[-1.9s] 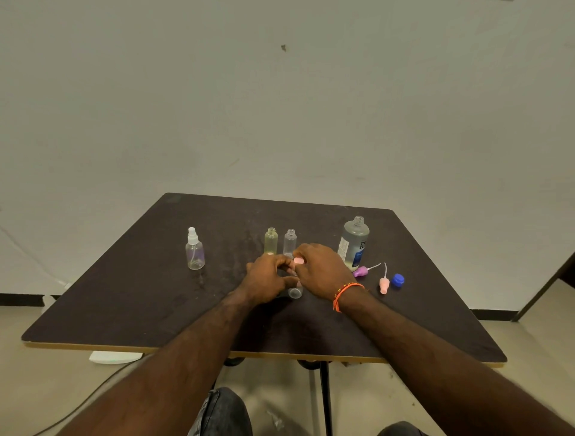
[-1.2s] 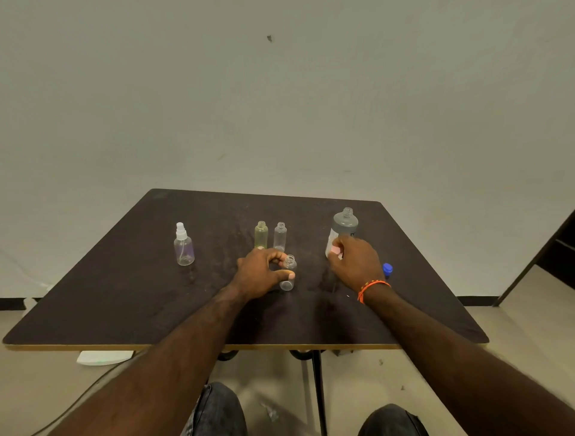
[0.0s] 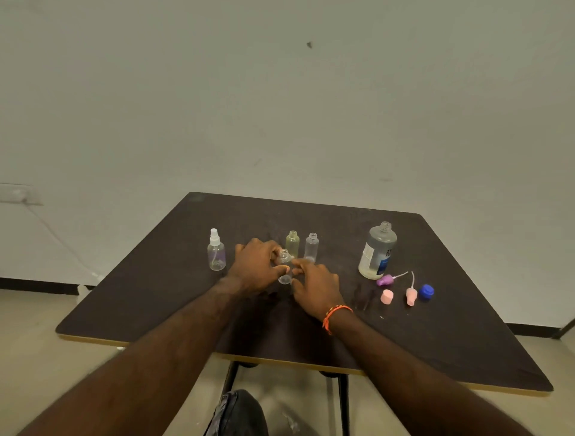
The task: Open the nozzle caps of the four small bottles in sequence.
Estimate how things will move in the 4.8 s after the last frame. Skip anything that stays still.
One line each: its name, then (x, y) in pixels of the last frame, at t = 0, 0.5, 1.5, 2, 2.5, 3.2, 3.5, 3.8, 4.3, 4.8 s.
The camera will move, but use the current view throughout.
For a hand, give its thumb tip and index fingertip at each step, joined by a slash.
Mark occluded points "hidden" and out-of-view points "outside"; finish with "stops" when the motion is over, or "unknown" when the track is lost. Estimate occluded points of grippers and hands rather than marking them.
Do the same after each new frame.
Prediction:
slim small clear bottle: (285, 267) (271, 248) stops
small clear bottle with purple label: (217, 256) (217, 256) (218, 256) (240, 263) (314, 288) (320, 292) stops
white spray nozzle: (215, 236) (215, 236) (216, 236) (237, 240) (316, 268) (325, 270) stops
left hand: (288, 264)/(282, 255) (272, 242)/(266, 239) (221, 256)/(202, 237) (246, 260)/(236, 251) (324, 294)/(313, 278) (325, 296)/(321, 283) (326, 297)/(321, 286) (324, 293)/(320, 282) (324, 295)/(320, 285) (324, 296)/(317, 287)
right hand: (295, 280)/(292, 265) (280, 269)/(269, 253) (244, 272)/(239, 245) (249, 264)/(246, 247) (331, 290)/(327, 276) (322, 272)/(328, 273) (323, 272)/(327, 274) (323, 274)/(324, 269) (325, 275)/(325, 269) (324, 277)/(318, 273)

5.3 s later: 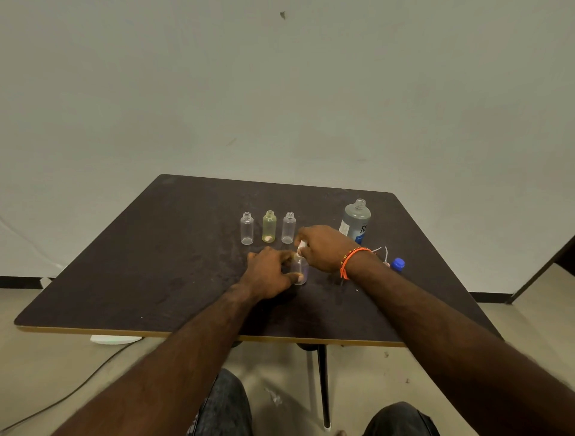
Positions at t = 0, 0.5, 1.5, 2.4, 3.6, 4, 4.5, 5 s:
small clear bottle with purple label: (299, 270) (300, 270) (302, 269) (302, 270) (303, 269) (302, 269) (303, 269) (274, 257)
white spray nozzle: (302, 247) (302, 248) (350, 232) (343, 265) (341, 267) (340, 268) stops
left hand: (300, 272)/(295, 263) (300, 273)/(294, 265) (308, 273)/(296, 244) (308, 271)/(301, 257) (308, 270)/(301, 255) (309, 271)/(302, 256) (308, 271)/(301, 255) (277, 259)/(268, 248)
right hand: (303, 252)/(299, 248) (304, 251)/(300, 246) (359, 239)/(364, 244) (336, 264)/(352, 262) (331, 265)/(350, 258) (327, 266)/(350, 259) (329, 256)/(351, 251) (346, 244)/(352, 241)

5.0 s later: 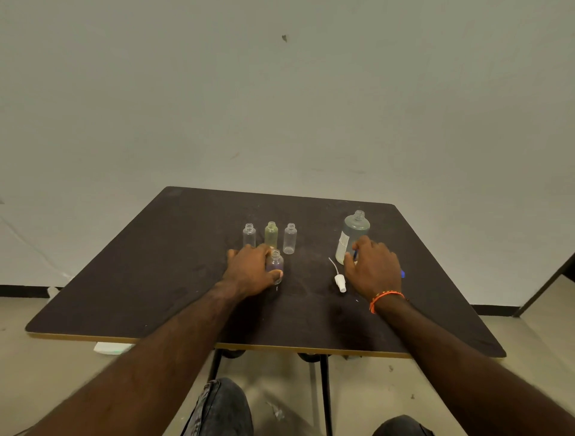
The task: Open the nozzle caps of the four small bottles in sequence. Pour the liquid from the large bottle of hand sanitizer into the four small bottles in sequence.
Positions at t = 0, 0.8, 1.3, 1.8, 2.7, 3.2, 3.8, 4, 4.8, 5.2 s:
small clear bottle with purple label: (275, 267) (251, 265) (252, 265) (252, 265) (252, 265) (252, 265) (251, 265) (251, 266) (258, 263) (260, 262)
large hand sanitizer bottle: (352, 236) (352, 236) (352, 236) (352, 236) (302, 256) (302, 257) (300, 257) (298, 257) (291, 247) (289, 257)
left hand: (278, 268)/(269, 258) (263, 266)/(245, 232) (346, 247)/(334, 214) (359, 234)/(349, 215) (312, 256)/(294, 231) (269, 242)/(264, 214) (263, 272)/(250, 258) (263, 271)/(251, 255) (264, 271)/(253, 252) (266, 271)/(256, 255)
right hand: (345, 254)/(351, 251) (284, 270)/(280, 255) (368, 247)/(379, 220) (356, 242)/(360, 220) (304, 262)/(310, 236) (296, 271)/(309, 235) (288, 260)/(306, 234) (285, 261)/(302, 232) (286, 266)/(287, 231) (286, 275)/(287, 239)

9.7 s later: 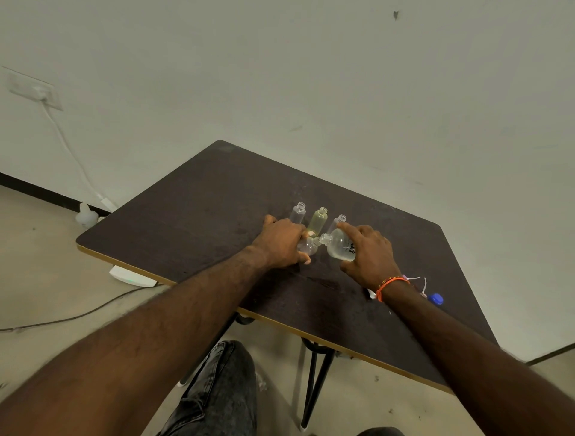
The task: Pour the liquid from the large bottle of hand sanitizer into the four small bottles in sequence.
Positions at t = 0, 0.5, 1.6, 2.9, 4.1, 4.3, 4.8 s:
small clear bottle with purple label: (308, 246) (308, 246) (308, 246) (301, 246) (296, 246) (296, 245) (288, 238)
large hand sanitizer bottle: (342, 245) (342, 246) (341, 246) (350, 249) (358, 251) stops
left hand: (311, 258)/(303, 239) (311, 258)/(303, 238) (311, 258)/(303, 239) (308, 254)/(298, 234) (297, 253)/(290, 227) (297, 254)/(292, 232) (291, 245)/(283, 230)
right hand: (341, 264)/(342, 226) (340, 264)/(341, 226) (338, 265)/(341, 226) (337, 251)/(359, 227) (312, 260)/(313, 239) (308, 255)/(310, 237) (302, 259)/(304, 237)

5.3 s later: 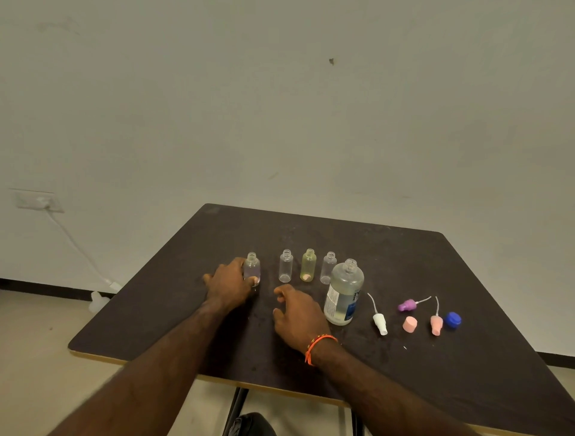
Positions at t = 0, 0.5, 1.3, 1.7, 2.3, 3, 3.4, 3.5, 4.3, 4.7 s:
slim small clear bottle: (286, 266) (290, 261) (305, 293) (309, 296) stops
left hand: (255, 277)/(245, 261) (302, 268)/(286, 244) (312, 285)/(303, 278) (315, 298)/(306, 282) (311, 303)/(306, 286) (314, 303)/(311, 283) stops
right hand: (276, 308)/(275, 288) (327, 302)/(325, 293) (330, 304)/(357, 272) (330, 302)/(351, 270) (343, 313)/(345, 271) (347, 307)/(343, 268) (352, 308)/(344, 270) (352, 307)/(343, 269) (350, 303)/(340, 267) (351, 301)/(339, 265)

